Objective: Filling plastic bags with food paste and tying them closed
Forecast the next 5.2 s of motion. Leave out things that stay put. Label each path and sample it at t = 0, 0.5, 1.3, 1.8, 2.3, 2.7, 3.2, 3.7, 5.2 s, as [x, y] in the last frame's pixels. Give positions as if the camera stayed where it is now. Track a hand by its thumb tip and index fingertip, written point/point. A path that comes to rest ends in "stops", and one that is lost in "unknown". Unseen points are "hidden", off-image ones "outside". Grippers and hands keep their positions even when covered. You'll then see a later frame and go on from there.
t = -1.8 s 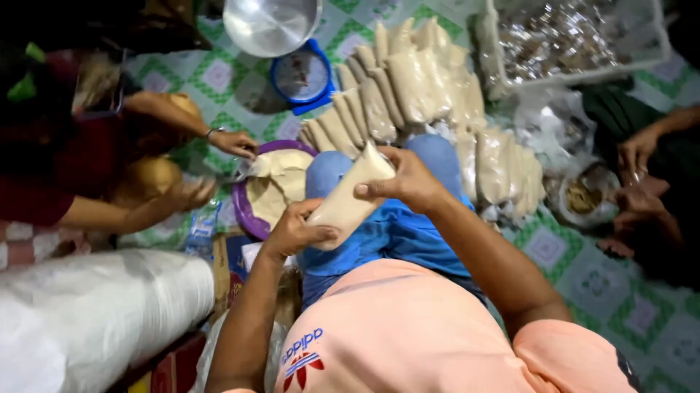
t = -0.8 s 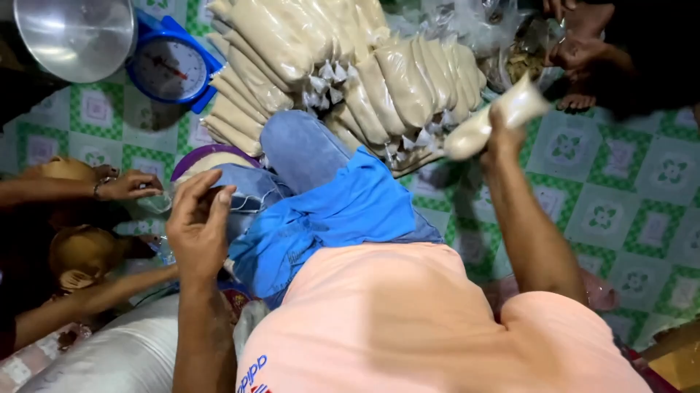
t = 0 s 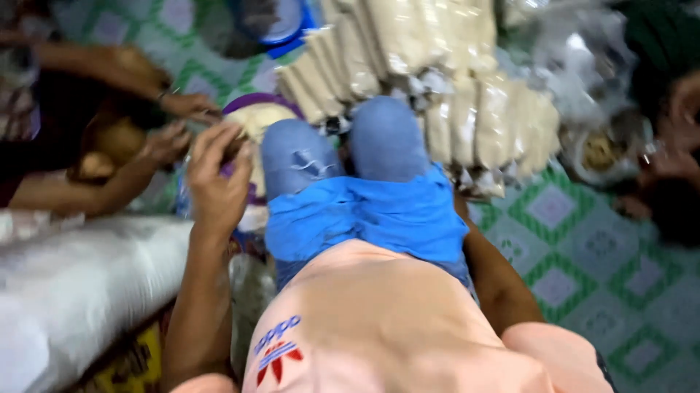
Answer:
left hand: [250, 148]/[240, 127] [144, 193]/[126, 179] [276, 237]/[271, 233] [284, 237]/[283, 233] [286, 234]/[286, 233] [284, 225]/[283, 225] [297, 225]/[297, 227] [285, 223]/[291, 223] [288, 220]/[296, 214]
right hand: [426, 181]/[448, 177] [469, 204]/[485, 197] [350, 129]/[323, 115] [345, 113]/[319, 101] [347, 113]/[322, 100] [345, 127]/[335, 124] [348, 118]/[332, 110] [321, 158]/[301, 154] [297, 195]/[284, 193]

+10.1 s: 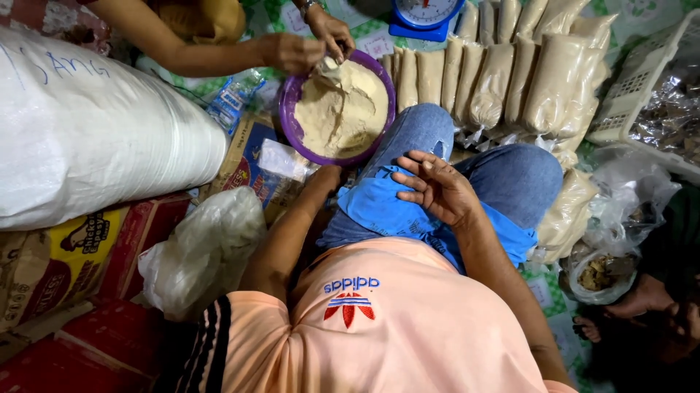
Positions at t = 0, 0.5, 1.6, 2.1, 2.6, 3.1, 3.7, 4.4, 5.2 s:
clear plastic bag of beige paste: [329, 72] [329, 72] [329, 72] [329, 72] [329, 72] [329, 72] [370, 56] [389, 55] [415, 37]
left hand: [343, 173]/[346, 171] [345, 171]/[347, 170] [347, 168]/[348, 167] [348, 167]/[349, 166] [349, 166]/[349, 166] [350, 158]/[350, 159] [351, 61]/[351, 65] [334, 53]/[344, 50] [393, 19]/[409, 14]
right hand: [428, 164]/[413, 152] [428, 164]/[413, 153] [427, 164]/[413, 153] [429, 164]/[413, 154] [428, 165]/[414, 153] [426, 164]/[412, 152] [436, 164]/[416, 156] [395, 87]/[398, 43] [407, 6]/outside

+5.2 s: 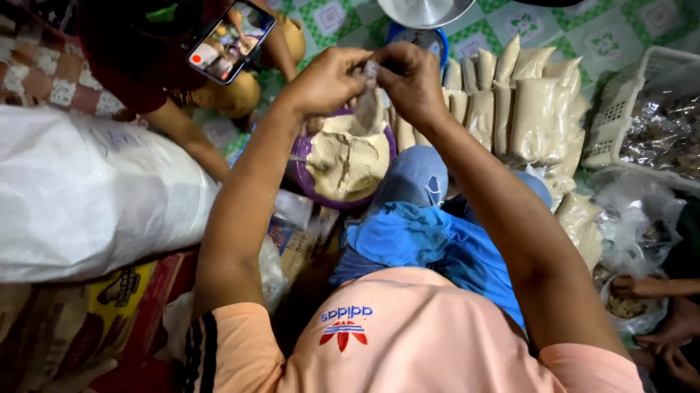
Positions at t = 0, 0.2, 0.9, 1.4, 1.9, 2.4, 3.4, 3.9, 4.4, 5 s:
clear plastic bag of beige paste: [369, 106] [406, 76] outside [445, 6] [440, 12] [440, 12] [440, 12] outside outside [439, 184]
left hand: [366, 84]/[379, 78] [401, 47]/[405, 51] outside [414, 23]/[417, 21] [401, 37]/[408, 6] [381, 37]/[385, 13] [409, 54]/[394, 15] outside outside [451, 162]/[460, 153]
right hand: [375, 73]/[371, 68] [425, 80]/[436, 47] [444, 130]/[447, 113] [444, 125]/[444, 111] [443, 123]/[442, 109] [436, 122]/[433, 110] [431, 128]/[428, 114] [426, 138]/[423, 125] [469, 88]/[490, 48] [426, 153]/[429, 140]

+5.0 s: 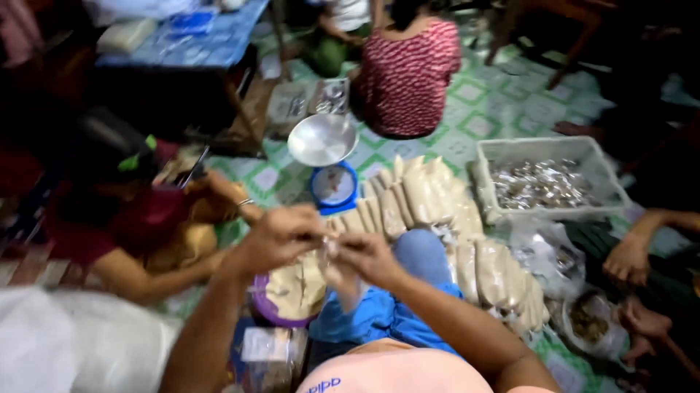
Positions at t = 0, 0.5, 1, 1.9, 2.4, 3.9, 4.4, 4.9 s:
clear plastic bag of beige paste: [341, 273] [348, 272] [361, 285] [354, 288] [390, 289] [355, 274] [379, 274] [368, 258]
left hand: [324, 247]/[326, 238] [346, 261]/[348, 261] [365, 269]/[372, 267] [358, 261]/[366, 262] [371, 249]/[386, 237] [351, 239]/[338, 247] [352, 242]/[371, 235] [347, 233]/[344, 239]
right hand: [331, 255]/[330, 246] [353, 260]/[349, 263] [355, 294]/[354, 257] [350, 286]/[341, 288] [375, 260]/[369, 269] [349, 252]/[350, 258] [368, 239]/[358, 242] [363, 235]/[354, 233]

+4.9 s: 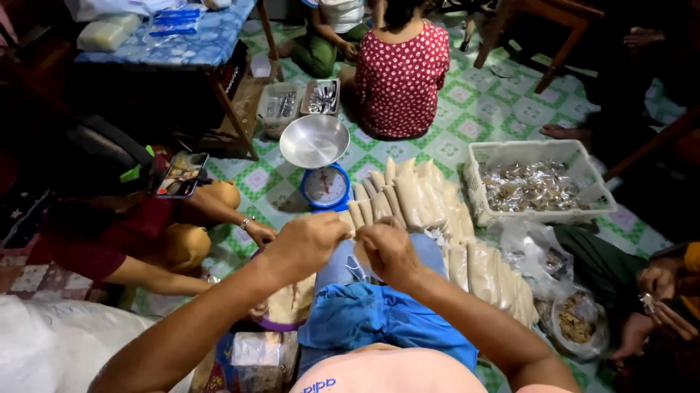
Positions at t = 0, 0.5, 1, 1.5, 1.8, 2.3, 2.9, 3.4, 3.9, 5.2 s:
clear plastic bag of beige paste: [366, 260] [368, 259] [350, 286] [324, 213] [349, 270] [317, 283] [319, 279] [327, 278] [335, 275] [342, 276]
left hand: [345, 234]/[343, 240] [341, 237]/[349, 239] [321, 212]/[316, 203] [346, 235]/[344, 243] [346, 243]/[351, 242] [312, 276]/[314, 274] [320, 266]/[320, 264] [335, 257]/[333, 259] [341, 258]/[338, 253] [346, 264]/[345, 259]
right hand: [362, 237]/[353, 234] [372, 235]/[365, 230] [313, 225]/[323, 230] [335, 221]/[333, 213] [357, 248]/[349, 243] [314, 274]/[308, 268] [321, 265]/[320, 270] [337, 263]/[336, 253] [343, 256]/[338, 251] [353, 266]/[355, 261]

